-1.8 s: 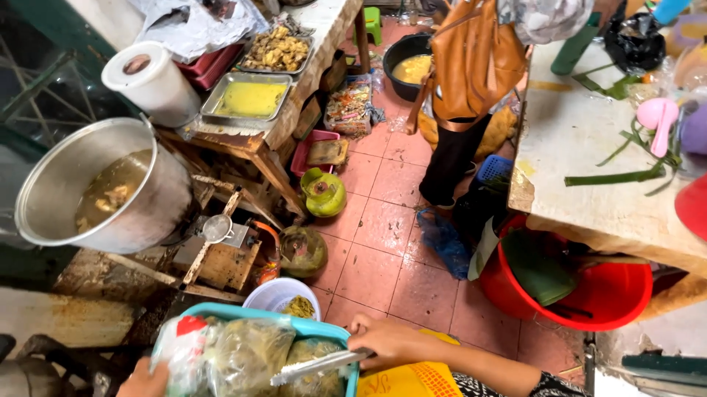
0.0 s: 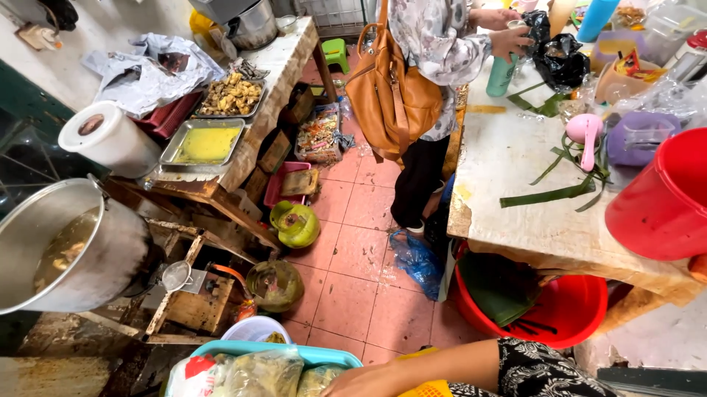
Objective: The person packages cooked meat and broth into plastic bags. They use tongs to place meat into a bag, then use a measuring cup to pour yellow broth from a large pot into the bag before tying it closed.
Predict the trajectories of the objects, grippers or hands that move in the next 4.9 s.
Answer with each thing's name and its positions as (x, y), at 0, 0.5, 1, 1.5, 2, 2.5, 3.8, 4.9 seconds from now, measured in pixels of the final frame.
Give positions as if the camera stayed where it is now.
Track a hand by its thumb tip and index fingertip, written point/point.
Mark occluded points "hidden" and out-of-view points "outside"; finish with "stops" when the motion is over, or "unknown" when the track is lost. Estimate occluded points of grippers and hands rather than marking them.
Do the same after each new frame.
turquoise plastic basket of bagged meat: (265, 377) (283, 370) outside outside outside outside outside hidden
metal tongs: hidden hidden (342, 396) outside outside outside outside outside
right hand: outside (347, 357)/(349, 350) (337, 371)/(344, 362) outside outside outside outside outside

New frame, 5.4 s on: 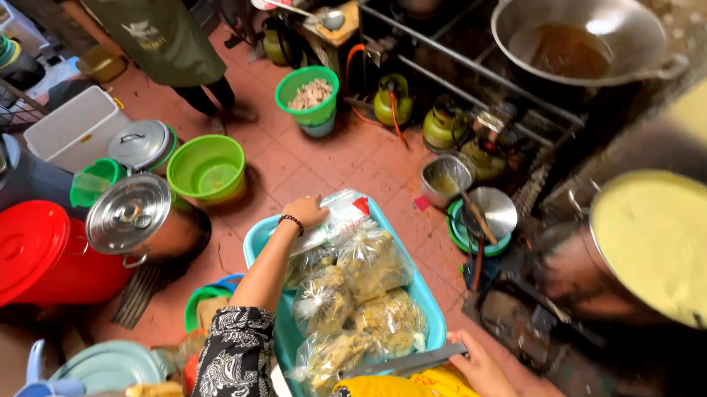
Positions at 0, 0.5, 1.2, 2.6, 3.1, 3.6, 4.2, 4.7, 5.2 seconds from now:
turquoise plastic basket of bagged meat: (345, 296) (295, 211) (297, 112) (213, 66) (181, 47) outside outside outside outside
metal tongs: (403, 363) (369, 252) hidden hidden hidden outside outside outside outside
pack of plastic bags with red label: (335, 218) (278, 146) (279, 64) (168, 41) (154, 19) outside outside outside outside
left hand: (324, 211)/(318, 201) (269, 139)/(264, 137) (270, 55)/(264, 58) (158, 36)/(152, 44) (147, 16)/(145, 22) outside outside outside outside
right hand: (448, 354)/(445, 343) (412, 247)/(411, 243) (386, 99)/(382, 103) unknown

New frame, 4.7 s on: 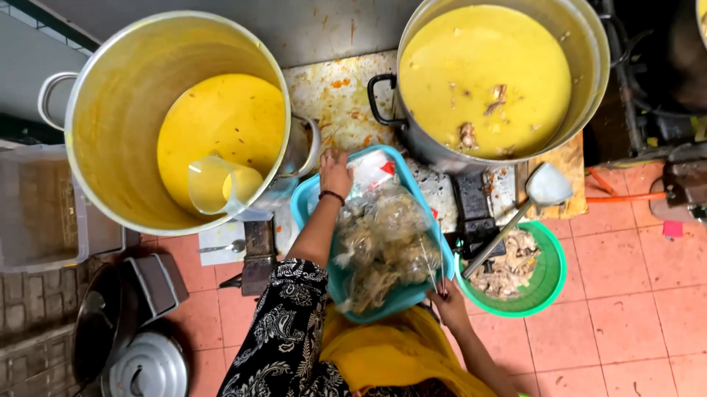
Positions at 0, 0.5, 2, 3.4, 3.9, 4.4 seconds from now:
metal tongs: (435, 265) (442, 265) (407, 248) (395, 269) stops
pack of plastic bags with red label: (368, 174) (351, 170) (327, 202) (350, 187) (352, 180) (355, 178)
left hand: (352, 172)/(348, 153) (333, 205)/(329, 187) (324, 204)/(319, 201) (342, 209)/(334, 189) (343, 202)/(336, 175) (366, 215)/(350, 173)
right hand: (428, 292)/(436, 290) (425, 291)/(432, 288) (413, 272)/(421, 259) (367, 225)/(362, 196) (380, 203)/(374, 176) (381, 207)/(382, 205)

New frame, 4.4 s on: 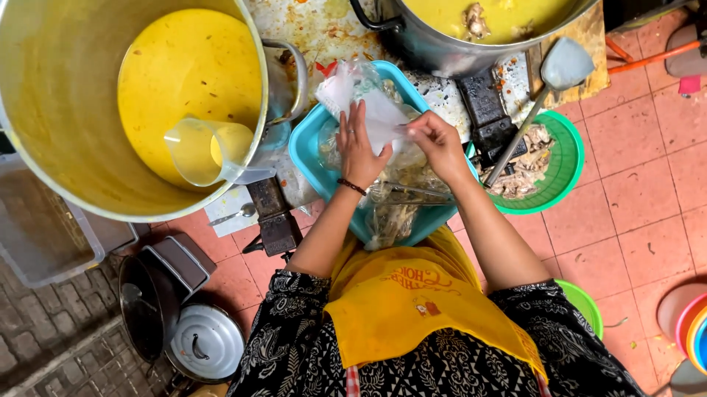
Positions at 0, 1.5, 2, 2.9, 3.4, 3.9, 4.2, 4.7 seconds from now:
pack of plastic bags with red label: (365, 107) (361, 127) stops
clear plastic bag: (387, 130) (421, 296) (411, 330) (286, 307) (267, 309) (251, 328) (263, 297) (276, 273)
left hand: (388, 147)/(361, 102) (419, 321)/(415, 316) (376, 318)/(384, 330) (263, 316)/(262, 311) (254, 325)/(251, 312) (224, 341)/(233, 329) (252, 291)/(247, 278) (250, 279)/(256, 274)
right hand: (408, 134)/(409, 131) (457, 310)/(466, 301) (441, 323)/(419, 313) (317, 305)/(322, 297) (307, 304)/(307, 298) (282, 323)/(274, 303) (265, 315)/(277, 289) (292, 282)/(295, 266)

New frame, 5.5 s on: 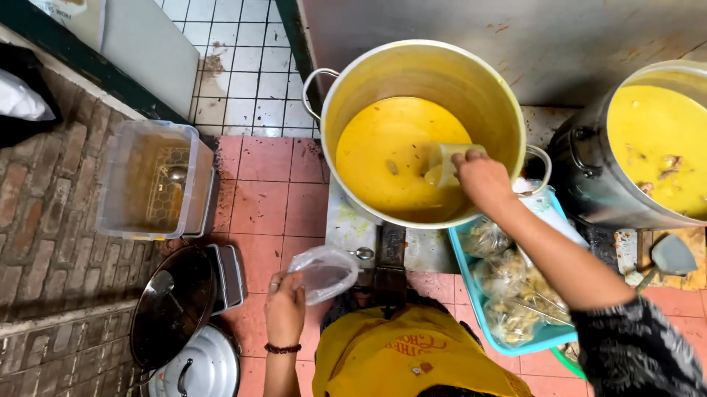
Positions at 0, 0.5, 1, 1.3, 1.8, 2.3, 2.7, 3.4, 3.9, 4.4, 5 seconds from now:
clear plastic bag: (323, 275) (274, 271) (276, 260) (274, 260) (289, 257) (280, 261) (286, 260) (285, 261) (285, 259) (290, 255) (281, 264)
clear plastic measuring cup: (451, 165) (403, 165) (438, 107) (429, 163) (432, 114) (417, 185) (441, 130) (405, 140) (442, 159) (414, 146) (438, 168)
left hand: (299, 288)/(298, 277) (255, 288)/(252, 279) (260, 279)/(255, 264) (262, 278)/(255, 266) (273, 275)/(266, 255) (264, 279)/(257, 262) (267, 280)/(263, 259) (263, 280)/(263, 259) (265, 276)/(263, 258) (269, 271)/(268, 253) (259, 279)/(259, 263)
right hand: (460, 172)/(459, 161) (403, 161)/(405, 158) (428, 133)/(427, 128) (422, 171)/(421, 171) (431, 132)/(427, 127) (412, 180)/(415, 172) (433, 138)/(431, 132) (407, 142)/(409, 132) (437, 170)/(438, 171) (421, 152)/(421, 136) (444, 157)/(446, 160)

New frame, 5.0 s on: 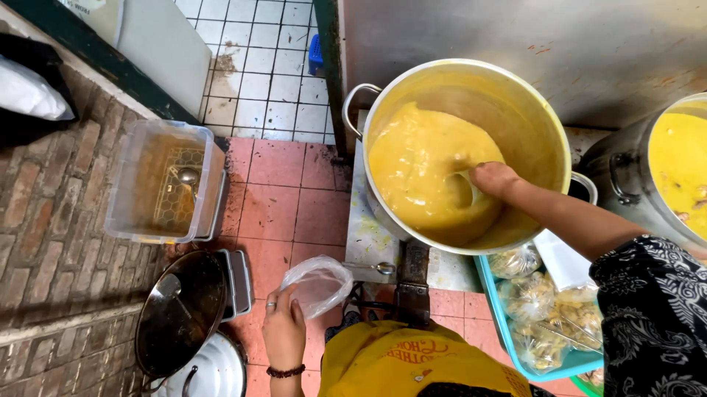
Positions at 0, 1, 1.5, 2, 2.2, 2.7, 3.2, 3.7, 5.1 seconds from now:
clear plastic bag: (316, 288) (305, 267) (364, 181) (407, 169) (419, 176) (444, 210) (421, 218) (418, 218) (412, 222)
clear plastic measuring cup: (468, 187) (428, 186) (469, 172) (498, 190) (511, 196) (495, 210) (488, 184) (470, 176) (495, 173)
left hand: (294, 303)/(293, 286) (277, 287)/(279, 272) (334, 198)/(337, 166) (441, 182)/(449, 153) (457, 184)/(462, 148) (445, 200)/(436, 162) (407, 222)/(396, 185) (403, 229)/(394, 191) (399, 226)/(390, 192)
right hand: (476, 177)/(477, 181) (452, 190)/(461, 186) (506, 198)/(515, 189) (538, 201)/(551, 184) (533, 199)/(548, 179) (499, 214)/(500, 189) (503, 205)/(506, 181) (474, 168)/(474, 169) (542, 181)/(546, 165)

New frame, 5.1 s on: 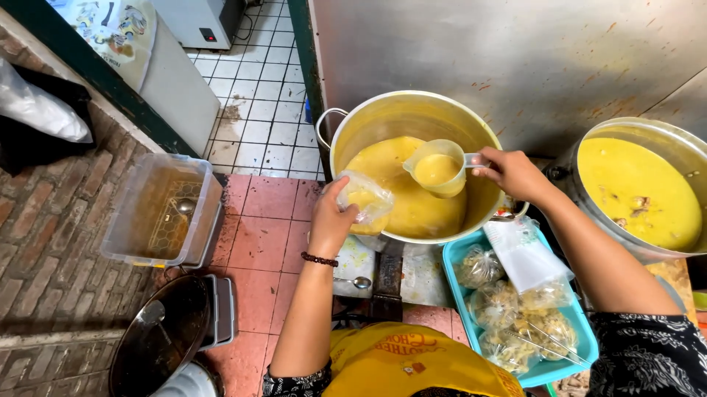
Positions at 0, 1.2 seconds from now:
clear plastic measuring cup: (437, 169) (400, 188)
left hand: (354, 207)/(347, 179) (369, 206)/(357, 176)
right hand: (474, 172)/(478, 160) (415, 180)/(405, 161)

